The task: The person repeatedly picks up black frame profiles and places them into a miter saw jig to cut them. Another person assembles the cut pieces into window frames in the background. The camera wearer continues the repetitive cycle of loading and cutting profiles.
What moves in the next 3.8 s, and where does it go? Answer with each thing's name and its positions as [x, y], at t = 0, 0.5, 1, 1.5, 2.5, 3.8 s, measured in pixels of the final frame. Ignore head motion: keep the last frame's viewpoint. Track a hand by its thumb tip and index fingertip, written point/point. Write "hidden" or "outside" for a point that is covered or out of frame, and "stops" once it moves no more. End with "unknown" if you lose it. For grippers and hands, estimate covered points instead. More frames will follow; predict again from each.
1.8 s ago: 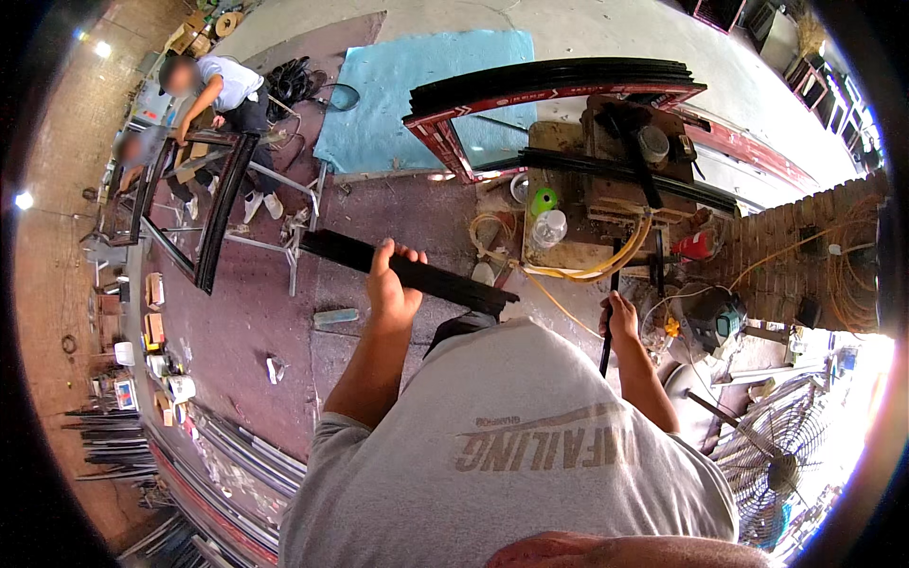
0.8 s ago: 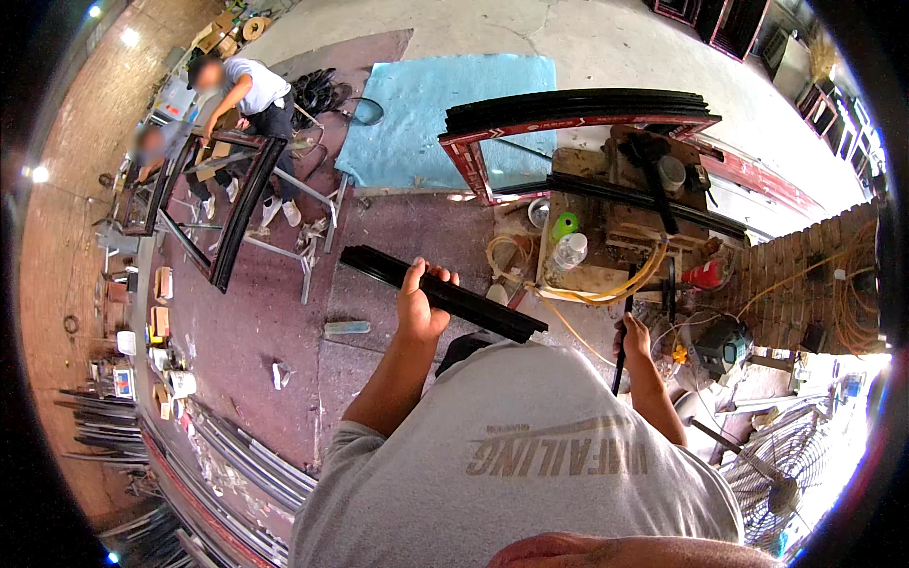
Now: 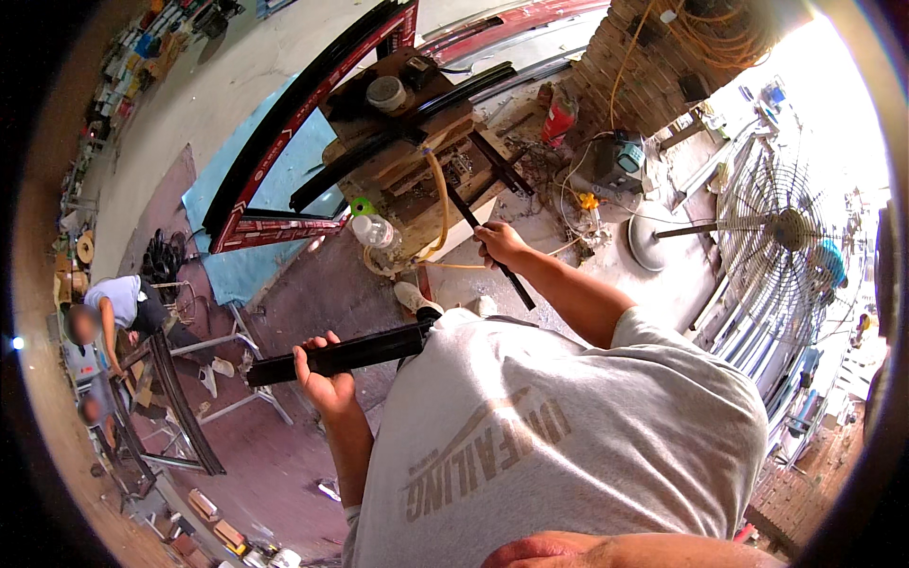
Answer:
thin black strip: [490, 247] [487, 243] [487, 244] [502, 250] [590, 233] [502, 133]
left hand: [297, 347]/[306, 346] [303, 349]/[312, 348] [304, 356]/[314, 354] [305, 348]/[313, 347] [312, 335]/[319, 336] [302, 361]/[313, 359]
right hand: [477, 226]/[476, 240] [491, 248]/[490, 262] [501, 263]/[500, 279] [527, 280]/[529, 301] [594, 244]/[589, 265] [528, 168]/[527, 162]

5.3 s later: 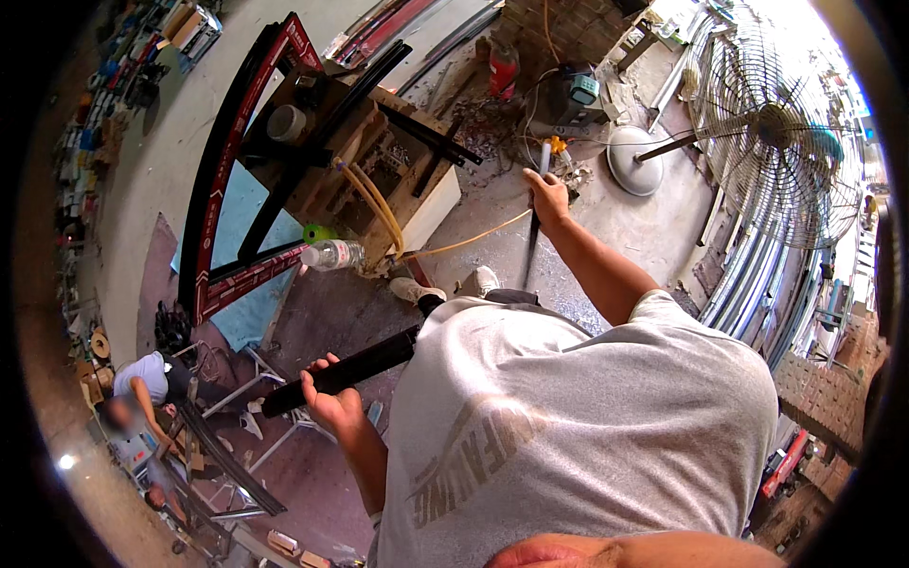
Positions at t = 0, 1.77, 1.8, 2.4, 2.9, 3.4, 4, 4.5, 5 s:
bundle of black profiles: [344, 372] [337, 371] [336, 369] [324, 354] [329, 359] [340, 366] [347, 361] stops
thin black strip: [537, 216] [453, 232] [452, 230] [454, 232] [454, 231] [451, 230] [449, 229] [445, 226] [489, 164]
left hand: [302, 372]/[313, 368] [300, 368]/[307, 367] [299, 368]/[307, 367] [291, 349]/[300, 348] [293, 360]/[302, 357] [302, 366]/[310, 363] [316, 361]/[316, 355] [321, 359]/[318, 350] [324, 360]/[321, 352]
right hand: [525, 175]/[533, 188] [406, 197]/[412, 211] [408, 196]/[413, 211] [408, 198]/[415, 213] [408, 197]/[415, 210] [437, 218]/[442, 231] [470, 248]/[472, 256] [469, 249]/[472, 254] [529, 220]/[528, 214]

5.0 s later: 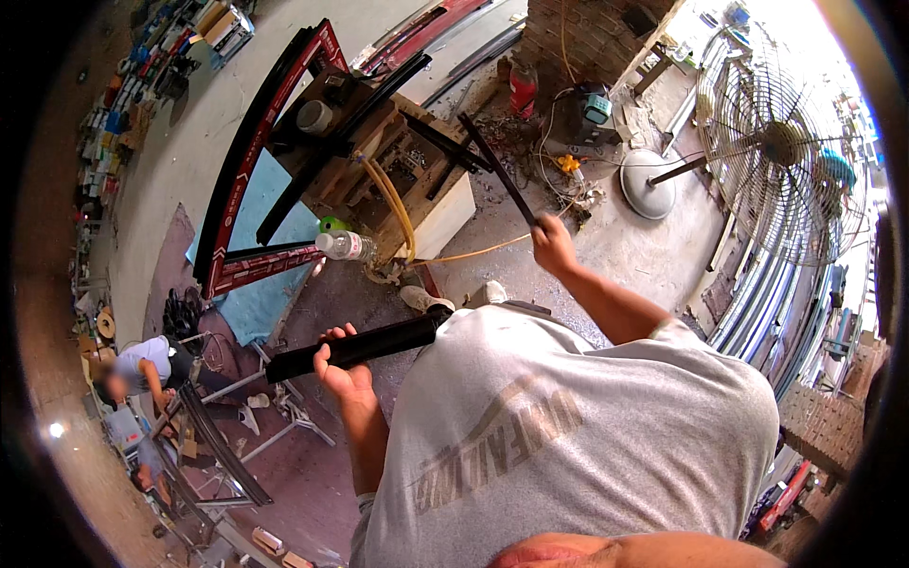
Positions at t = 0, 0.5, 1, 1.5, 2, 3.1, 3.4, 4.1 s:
bundle of black profiles: [355, 348] [353, 349] [354, 326] [358, 338] [350, 351] [351, 353] [352, 345] [337, 337]
thin black strip: [501, 173] [446, 137] hidden hidden hidden hidden hidden hidden
thin black strip: hidden hidden hidden [433, 263] [455, 220] [452, 225] [462, 225] [476, 226]
left hand: [326, 345]/[325, 337] [323, 345]/[328, 336] [333, 315]/[340, 304] [329, 330]/[332, 319] [319, 345]/[322, 335] [322, 349]/[326, 339] [326, 337]/[331, 331] [317, 329]/[321, 326]
right hand: [537, 229]/[537, 223] [463, 149]/[460, 139] [394, 307]/[394, 299] [494, 275]/[485, 259] [493, 255]/[498, 260] [489, 258]/[494, 268] [492, 250]/[497, 262] [490, 238]/[495, 250]

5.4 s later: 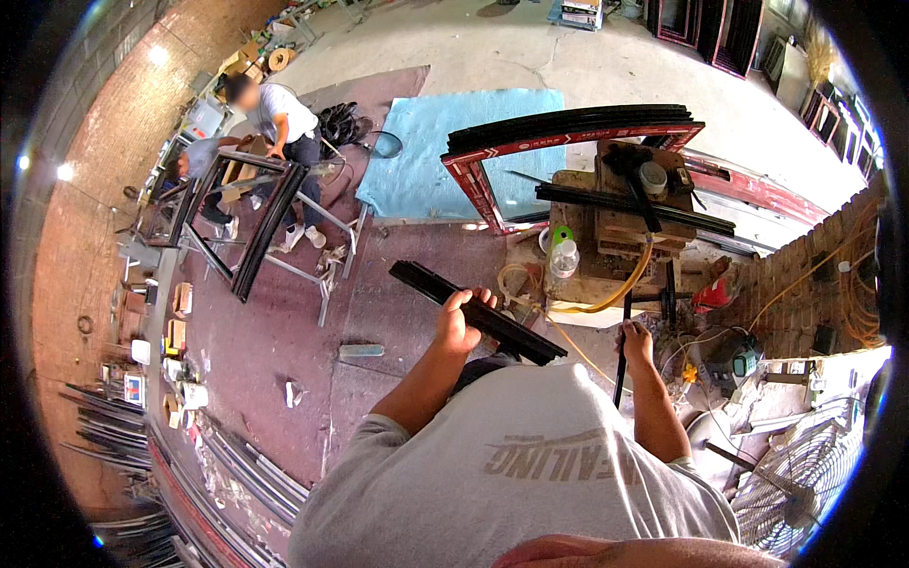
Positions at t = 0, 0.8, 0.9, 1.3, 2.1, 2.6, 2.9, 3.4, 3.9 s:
bundle of black profiles: [477, 312] [480, 320] [479, 321] [476, 325] [483, 328] [475, 329] [474, 332] [475, 326] [479, 323]
thin black strip: [622, 351] [624, 349] [625, 349] [625, 348] [640, 391] [627, 384] [624, 359] [620, 342] [617, 345]
right hand: [627, 321]/[621, 332] [627, 319]/[622, 329] [628, 319]/[622, 329] [627, 318]/[621, 330] [642, 384]/[641, 386] [628, 382]/[623, 386] [624, 354]/[619, 360] [622, 332]/[615, 343] [622, 327]/[612, 339]

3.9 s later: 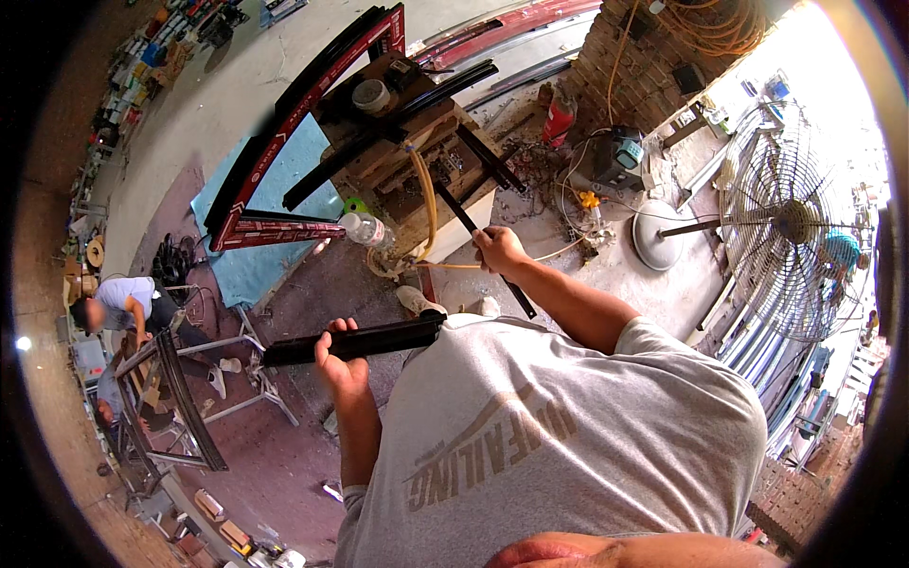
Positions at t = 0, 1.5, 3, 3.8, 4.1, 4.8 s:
bundle of black profiles: [352, 342] [335, 324] [359, 341] [356, 338] [353, 334] [351, 324]
thin black strip: [484, 248] [494, 244] [471, 235] [534, 221] [489, 154] hidden
left hand: [327, 334]/[329, 327] [317, 312]/[321, 310] [331, 329]/[336, 322] [330, 326]/[335, 320] [327, 322]/[332, 315] [339, 308]/[343, 304]
right hand: [475, 232]/[476, 248] [479, 217]/[482, 231] [497, 271]/[500, 280] [564, 281]/[563, 281] [518, 187]/[521, 175] [413, 317]/[414, 309]

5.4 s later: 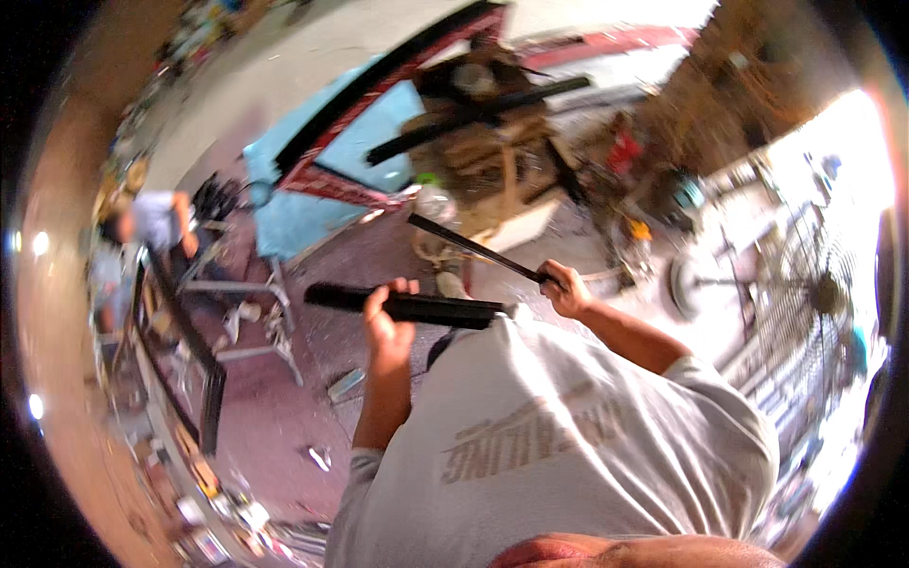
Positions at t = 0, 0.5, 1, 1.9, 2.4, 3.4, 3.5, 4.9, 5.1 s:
bundle of black profiles: [406, 307] [398, 306] [395, 307] [386, 289] [380, 291] [385, 303] [385, 303] [392, 309] [390, 309]
thin black strip: [483, 251] [532, 244] [537, 233] [554, 253] stops
left hand: [384, 287]/[389, 288] [376, 289]/[376, 287] [373, 289]/[374, 287] [375, 271]/[377, 274] [366, 275]/[369, 279] [371, 287]/[373, 292] [371, 288]/[372, 293] stops
right hand: [545, 284]/[542, 278] [556, 285]/[555, 301] [559, 272]/[558, 292] [552, 243]/[552, 261] [552, 238]/[552, 257] [546, 223]/[547, 238] [545, 224]/[546, 238] [541, 217]/[542, 230] [541, 218]/[543, 231]

